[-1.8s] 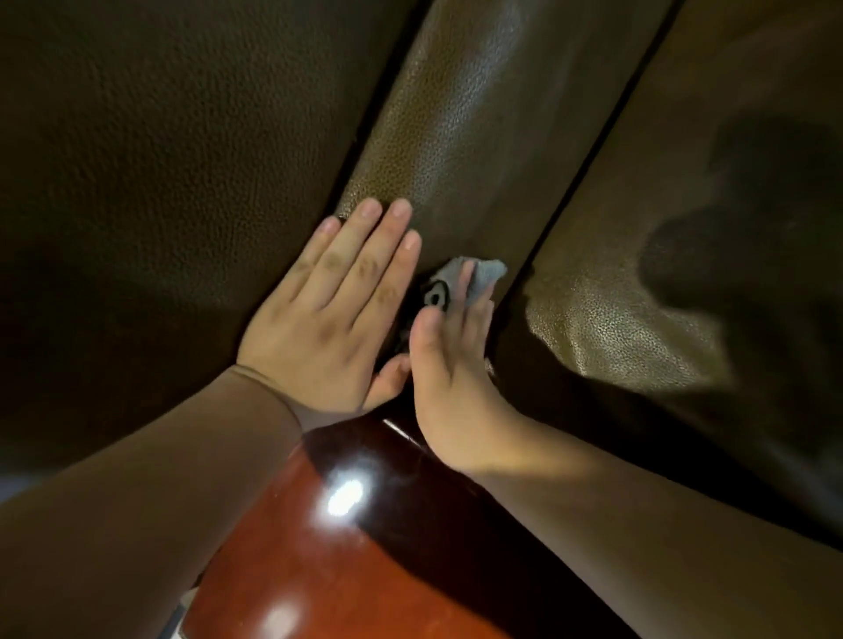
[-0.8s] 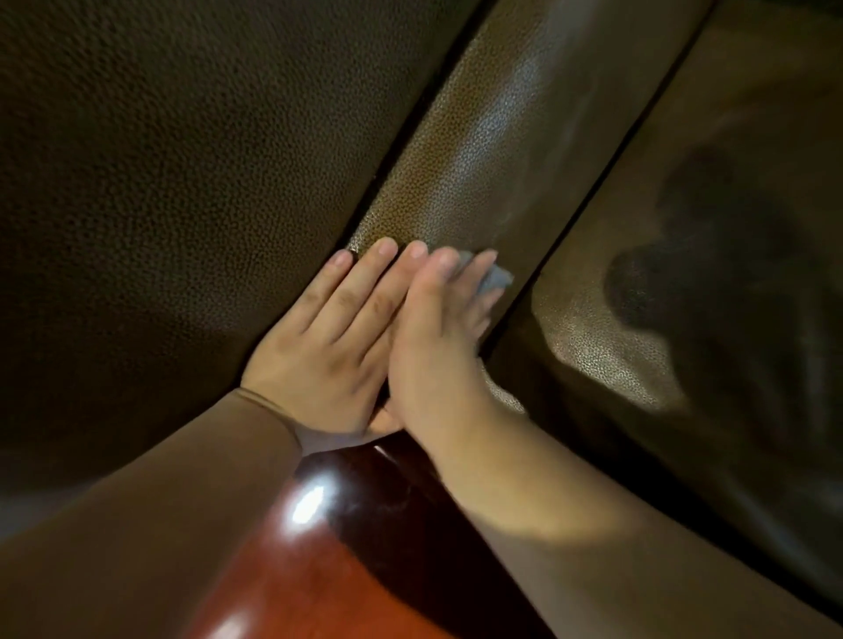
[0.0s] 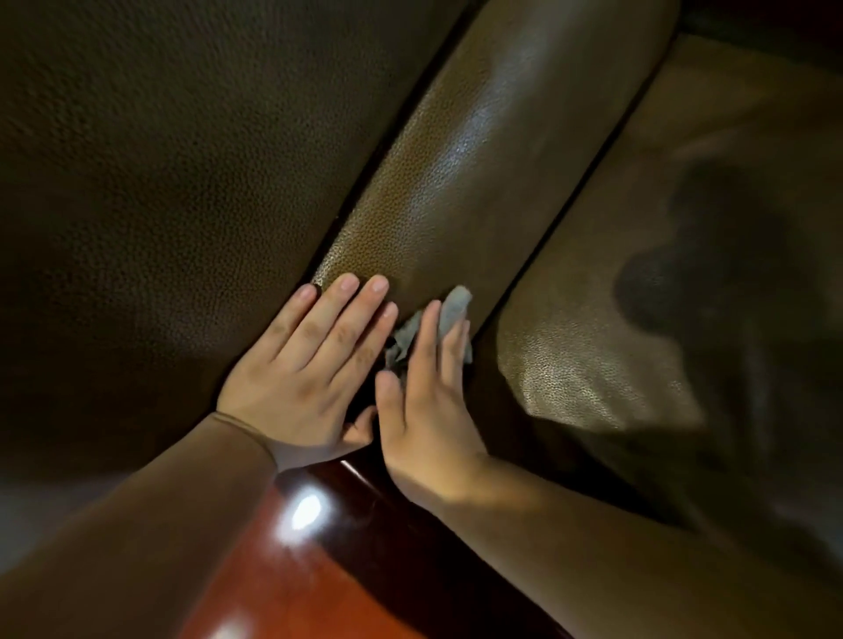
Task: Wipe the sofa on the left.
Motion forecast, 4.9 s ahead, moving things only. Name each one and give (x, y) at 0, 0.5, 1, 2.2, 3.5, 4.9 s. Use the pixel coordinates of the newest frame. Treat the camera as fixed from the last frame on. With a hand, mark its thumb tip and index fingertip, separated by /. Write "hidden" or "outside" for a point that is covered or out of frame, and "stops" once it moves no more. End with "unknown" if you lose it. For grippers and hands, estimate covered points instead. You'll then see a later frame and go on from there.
small grey-blue cleaning cloth: (432, 329) (469, 432) hidden hidden hidden hidden
left hand: (371, 383)/(379, 293) (400, 405)/(385, 297) outside unknown
right hand: (385, 366)/(437, 305) (453, 386)/(462, 395) outside unknown

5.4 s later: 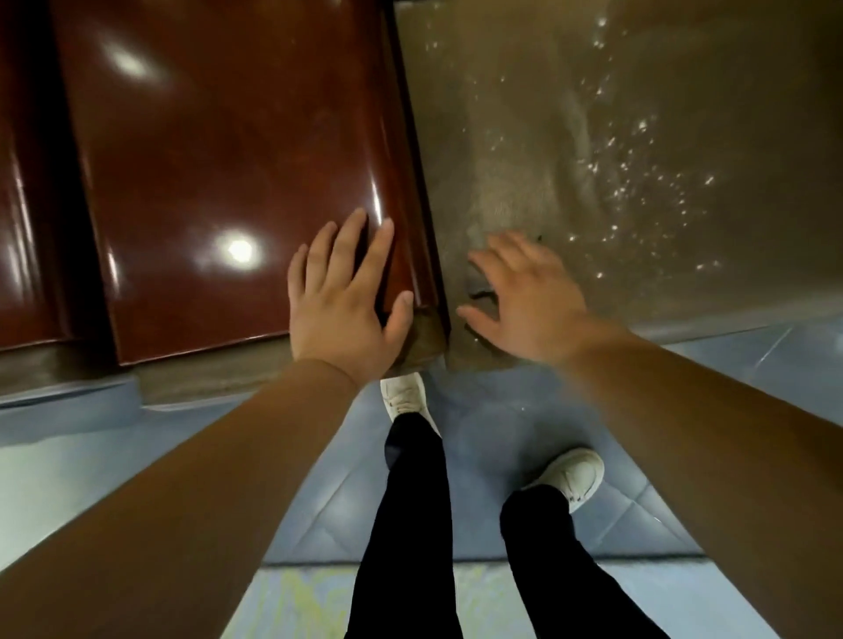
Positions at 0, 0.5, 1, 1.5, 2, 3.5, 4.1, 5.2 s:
small grey-blue cleaning cloth: (503, 287) (513, 257) (500, 259) (495, 250) (485, 241) (471, 98) (457, 137) (458, 114)
left hand: (402, 292)/(381, 225) (400, 288)/(384, 225) (401, 290)/(386, 224) (400, 291)/(386, 226) (402, 295)/(387, 226) (374, 89)/(327, 15) (373, 95)/(327, 21) (385, 38)/outside
right hand: (462, 308)/(477, 255) (468, 288)/(473, 229) (452, 287)/(459, 239) (449, 291)/(460, 234) (440, 284)/(440, 232) (428, 126)/(432, 90) (437, 191)/(412, 161) (451, 167)/(416, 136)

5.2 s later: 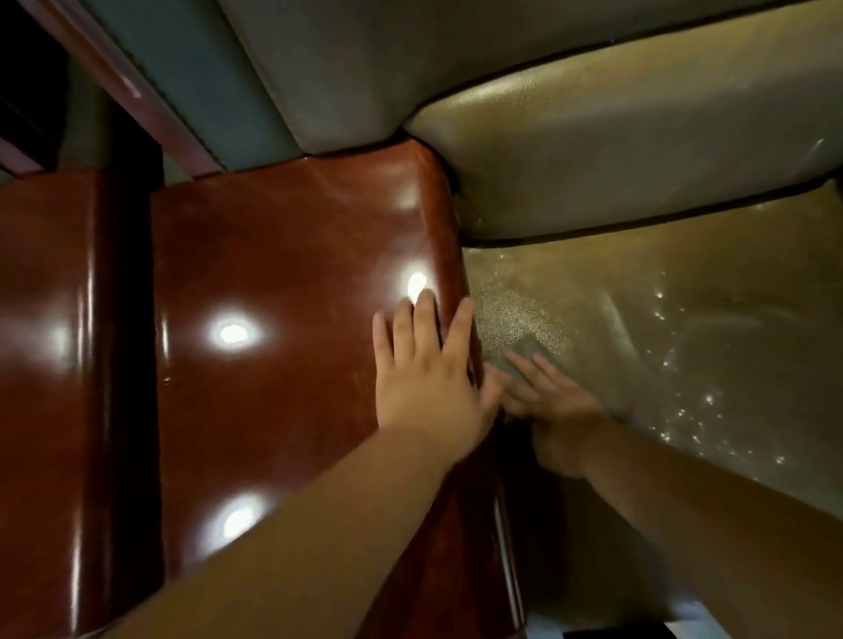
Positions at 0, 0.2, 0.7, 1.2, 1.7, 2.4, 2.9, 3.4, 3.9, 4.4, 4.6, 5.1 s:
small grey-blue cleaning cloth: (529, 369) (506, 267) (494, 267) (494, 262) (499, 267) (614, 253) (605, 288) (584, 340) (557, 398) (542, 435) (626, 410) (662, 440)
left hand: (491, 363)/(458, 290) (468, 263)/(447, 200) (463, 266)/(449, 204) (465, 269)/(451, 207) (464, 268)/(449, 205) (462, 268)/(449, 205) (464, 266)/(451, 202) (463, 262)/(450, 204) (502, 442)/(496, 396) (500, 436)/(496, 397) stops
right hand: (525, 423)/(485, 379) (480, 294)/(476, 255) (479, 281)/(473, 249) (472, 275)/(467, 244) (471, 303)/(462, 263) (576, 263)/(592, 229) (549, 314)/(581, 268) (536, 369)/(553, 318) (521, 431)/(521, 379) (519, 498)/(501, 455) (597, 449)/(591, 397) (622, 467)/(622, 417)

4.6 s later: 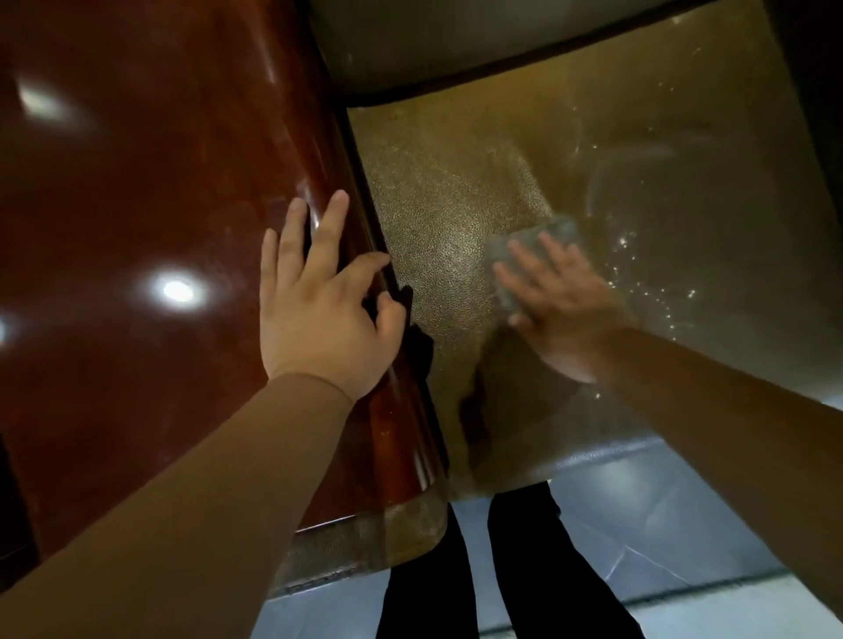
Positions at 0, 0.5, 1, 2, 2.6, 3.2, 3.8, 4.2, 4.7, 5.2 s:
small grey-blue cleaning cloth: (537, 264) (575, 289) (638, 309) (649, 380) (656, 380) (595, 383) (709, 359) (739, 350) (676, 339) (661, 319)
left hand: (383, 294)/(382, 258) (382, 291)/(380, 256) (384, 293)/(378, 260) (450, 413)/(436, 397) (461, 415)/(438, 405) (468, 410)/(447, 343) (632, 326)/(567, 280) (632, 330)/(565, 286) (587, 295)/(536, 250) (579, 287)/(530, 246)
right hand: (511, 310)/(501, 258) (537, 324)/(536, 274) (590, 322)/(606, 275) (602, 393)/(624, 348) (592, 391)/(630, 345) (544, 426)/(550, 363) (678, 419)/(673, 353) (723, 415)/(701, 350) (659, 405)/(649, 337) (654, 382)/(631, 320)

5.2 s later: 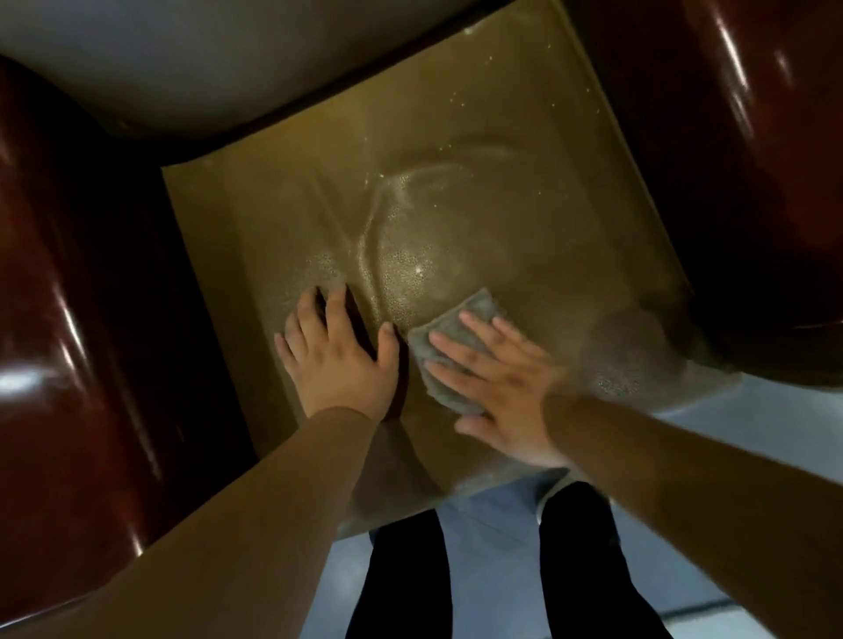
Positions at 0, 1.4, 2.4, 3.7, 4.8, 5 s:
small grey-blue cleaning cloth: (458, 350) (403, 270) (416, 138) (436, 61) (516, 56) (532, 33)
left hand: (381, 324)/(332, 286) (351, 286)/(313, 239) (328, 224)/(301, 185) (322, 170)/(287, 133) (401, 114)/(361, 88) (400, 121)/(360, 89)
right hand: (453, 420)/(427, 355) (390, 335)/(379, 273) (394, 179)/(389, 134) (407, 95)/(415, 68) (464, 80)/(509, 54) (487, 52)/(527, 19)

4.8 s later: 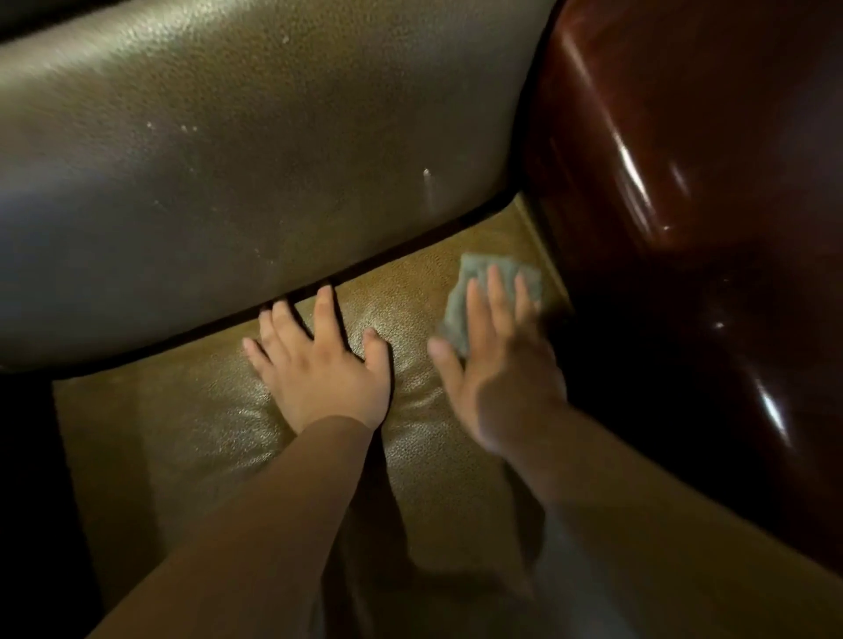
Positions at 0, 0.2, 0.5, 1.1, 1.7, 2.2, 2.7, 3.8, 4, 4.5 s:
small grey-blue cleaning cloth: (493, 300) (506, 266) (526, 363) (575, 459) (585, 432) (591, 546) outside (332, 591) (381, 428) (288, 605)
left hand: (363, 333)/(318, 293) (361, 335)/(316, 294) (363, 333)/(316, 293) (389, 385)/(349, 321) (403, 459)/(374, 389) (412, 529)/(385, 449) (415, 560)/(386, 475) outside/(191, 570) outside/(188, 573) outside
right hand: (438, 334)/(482, 281) (460, 289)/(499, 242) (481, 400)/(522, 335) (524, 498)/(562, 422) (548, 465)/(580, 399) (516, 571)/(570, 503) outside outside/(304, 585) (334, 476)/(357, 392) outside/(258, 610)

